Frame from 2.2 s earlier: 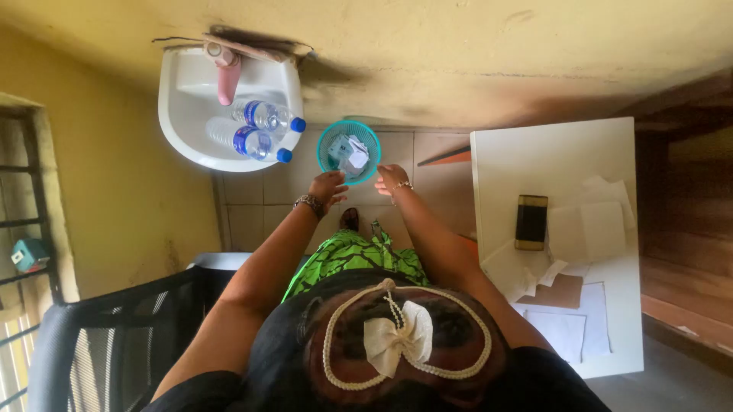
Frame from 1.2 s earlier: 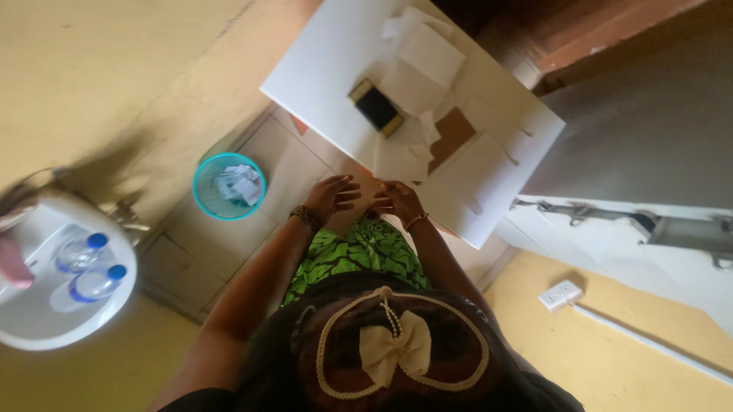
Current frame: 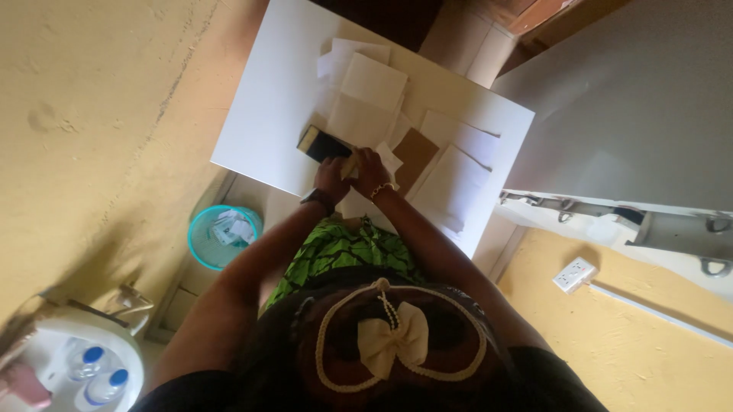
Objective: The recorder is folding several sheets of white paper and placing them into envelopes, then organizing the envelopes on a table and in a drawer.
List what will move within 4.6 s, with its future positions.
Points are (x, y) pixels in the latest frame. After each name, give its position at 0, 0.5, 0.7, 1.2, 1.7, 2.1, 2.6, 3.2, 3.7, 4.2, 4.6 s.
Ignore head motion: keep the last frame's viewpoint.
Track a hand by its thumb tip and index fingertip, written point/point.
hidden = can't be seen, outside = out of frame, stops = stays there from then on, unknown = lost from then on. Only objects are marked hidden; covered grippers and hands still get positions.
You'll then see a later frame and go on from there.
black and gold smartphone: (329, 150) (338, 141) (349, 160) (355, 173) (385, 250) (418, 286) (405, 294) (400, 285) (390, 281) (395, 282) (397, 278)
orange-fronted desk drawer: (391, 230) (391, 230) (391, 230) (391, 230) (391, 230) (391, 230) (391, 230) (406, 235) (408, 247) (405, 258) (420, 256)
left hand: (348, 175)/(347, 158) (341, 158)/(358, 141) (342, 164)/(343, 155) (344, 189)/(356, 169) (380, 239)/(384, 223) (405, 281)/(395, 269) (393, 299)/(390, 289) (393, 294)/(389, 283) (382, 289)/(382, 277) (388, 289)/(384, 278) (389, 284)/(386, 276)
right hand: (344, 180)/(353, 145) (349, 162)/(358, 147) (362, 166)/(364, 160) (368, 193)/(370, 179) (398, 257)/(400, 240) (442, 286)/(442, 270) (426, 262)/(421, 258) (418, 239)/(417, 239) (408, 254)/(407, 255) (400, 273)/(393, 270) (404, 281)/(395, 284)

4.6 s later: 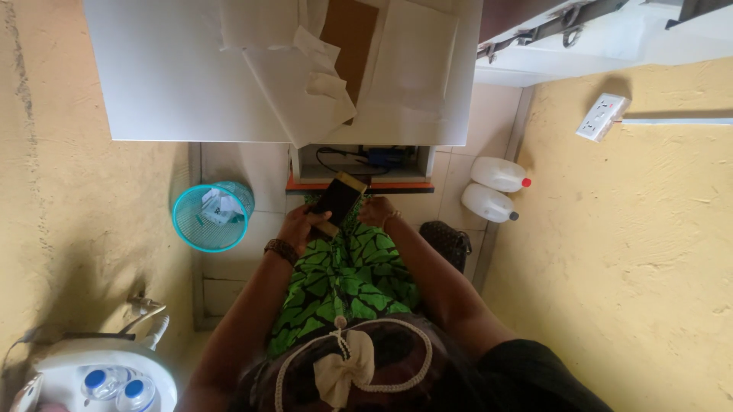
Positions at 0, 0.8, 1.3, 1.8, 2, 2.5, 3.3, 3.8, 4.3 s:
black and gold smartphone: (338, 203) (357, 186) (333, 154) (321, 151) (320, 152) (315, 144) (308, 157) (308, 157) hidden
left hand: (328, 213)/(327, 204) (327, 174)/(339, 178) (316, 175)/(319, 170) (316, 177)/(319, 176) (324, 183)/(321, 177) (348, 164)/(343, 136) (359, 201)/(337, 171) (337, 196)/(338, 178) (337, 179)/(337, 163)
right hand: (363, 196)/(355, 203) (365, 194)/(361, 169) (350, 165)/(331, 149) (323, 147)/(334, 134) (336, 153)/(333, 146) (359, 205)/(365, 161) (378, 199)/(368, 186) (379, 198)/(371, 181) (384, 187)/(375, 171)

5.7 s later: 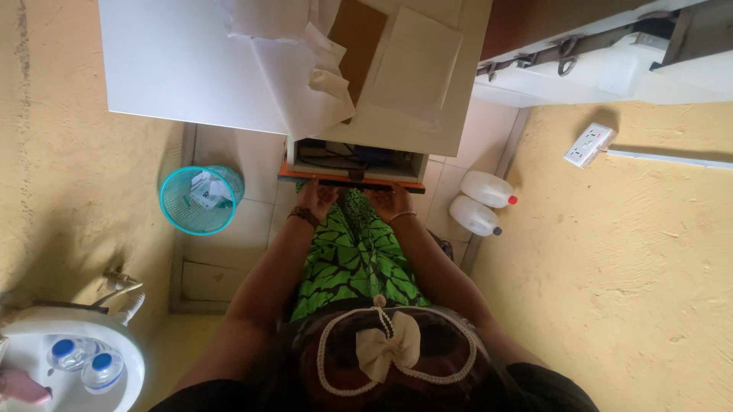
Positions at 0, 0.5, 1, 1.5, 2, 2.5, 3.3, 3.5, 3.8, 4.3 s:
orange-fronted desk drawer: (354, 168) (356, 167) (359, 155) (354, 146) (341, 144) (341, 144) hidden hidden hidden hidden
torn white paper scraps: (326, 61) (326, 61) (326, 61) (326, 61) (326, 61) (326, 61) (306, 36) (311, 36) (331, 42) (312, 63)
left hand: (317, 154)/(325, 173) (325, 163)/(329, 163) (330, 143)/(328, 145) (337, 144)/(335, 138) (336, 125)/(341, 127) (304, 83)/(307, 82) (270, 48)/(274, 38) (283, 56)/(284, 51) (294, 68)/(296, 56) (303, 52)/(306, 42)
right hand: (394, 177)/(376, 180) (405, 166)/(382, 174) (391, 163)/(387, 147) (385, 152)/(382, 144) (396, 135)/(384, 129) (329, 87)/(339, 64) (314, 42)/(327, 17) (310, 49)/(319, 16) (331, 37)/(335, 37) (314, 60)/(325, 53)

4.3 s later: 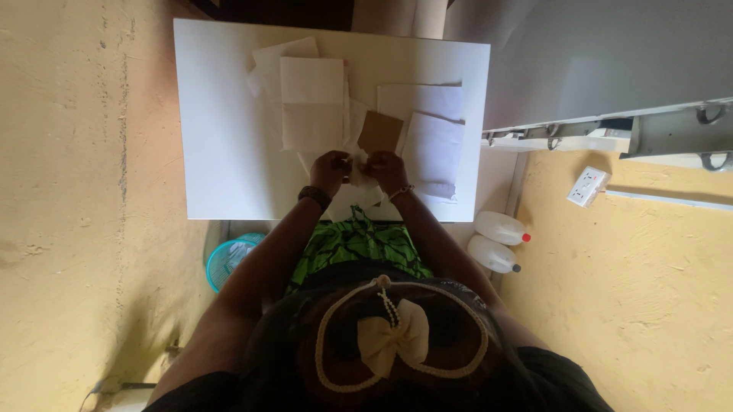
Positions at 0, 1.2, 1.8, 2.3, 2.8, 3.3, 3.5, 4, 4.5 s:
brown envelope: (379, 137) (379, 137) (379, 137) (379, 137) (382, 145) (383, 137) (404, 134) (383, 163) (384, 167)
torn white paper scraps: (359, 171) (364, 175) (366, 174) (344, 178) (345, 179) (353, 163) (349, 164) hidden hidden
left hand: (351, 163)/(352, 154) (362, 162)/(364, 169) (359, 162)/(370, 161) (336, 162)/(344, 162) (337, 165)/(346, 165) (346, 148)/(356, 150) (346, 150)/(353, 151) (368, 144)/(382, 141) (368, 153)/(371, 145)
right hand: (359, 167)/(367, 160) (373, 181)/(365, 177) (371, 164)/(377, 152) (383, 156)/(398, 151) (375, 161)/(405, 135) (383, 131)/(417, 122) (410, 135)/(418, 131) (395, 172)/(390, 170) (405, 172)/(392, 172)

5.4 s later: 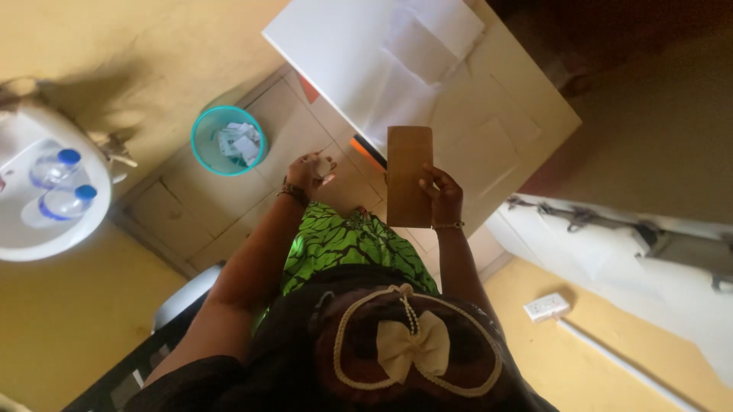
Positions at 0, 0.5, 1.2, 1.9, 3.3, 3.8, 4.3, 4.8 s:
orange-fronted desk drawer: (370, 151) (370, 151) (370, 151) (370, 151) (365, 183) (361, 193) (363, 200) (362, 207)
brown envelope: (410, 176) (290, 160) (246, 128) (315, 170) (339, 211) (335, 210) (330, 210) (327, 213)
torn white paper scraps: (322, 168) (258, 168) (212, 112) hidden hidden hidden hidden hidden
left hand: (316, 151)/(322, 148) (249, 156)/(250, 149) (238, 116)/(254, 125) (328, 179)/(330, 175) (344, 212)/(346, 205) (341, 209)/(341, 202) (336, 209)/(333, 206) (333, 210)/(331, 205)
right hand: (419, 181)/(426, 163) (323, 161)/(322, 145) (295, 143)/(296, 128) (342, 194)/(353, 189) (373, 213)/(383, 191) (362, 214)/(374, 206) (368, 233)/(369, 214) (358, 244)/(362, 226)

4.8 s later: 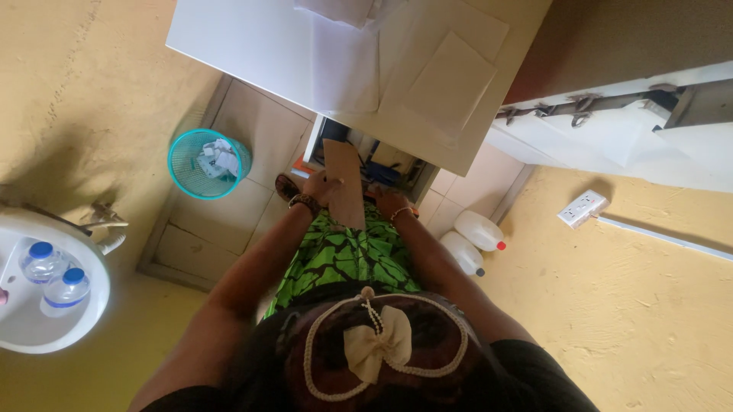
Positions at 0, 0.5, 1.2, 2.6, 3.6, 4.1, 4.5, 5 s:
brown envelope: (344, 184) (348, 181) (374, 164) (362, 164) (360, 158) hidden hidden hidden
left hand: (344, 179)/(340, 174) (349, 174)/(346, 169) (343, 184)/(343, 177) (341, 164)/(337, 154) (332, 141)/(327, 125) (333, 143)/(327, 131) (338, 141)/(337, 117) (340, 140)/(338, 122)
right hand: (379, 201)/(376, 182) (365, 191)/(359, 186) (377, 163)/(381, 159) (375, 163)/(379, 158) (373, 161)/(378, 148) (356, 159)/(355, 150) (355, 157)/(355, 149) (354, 178)/(356, 172)

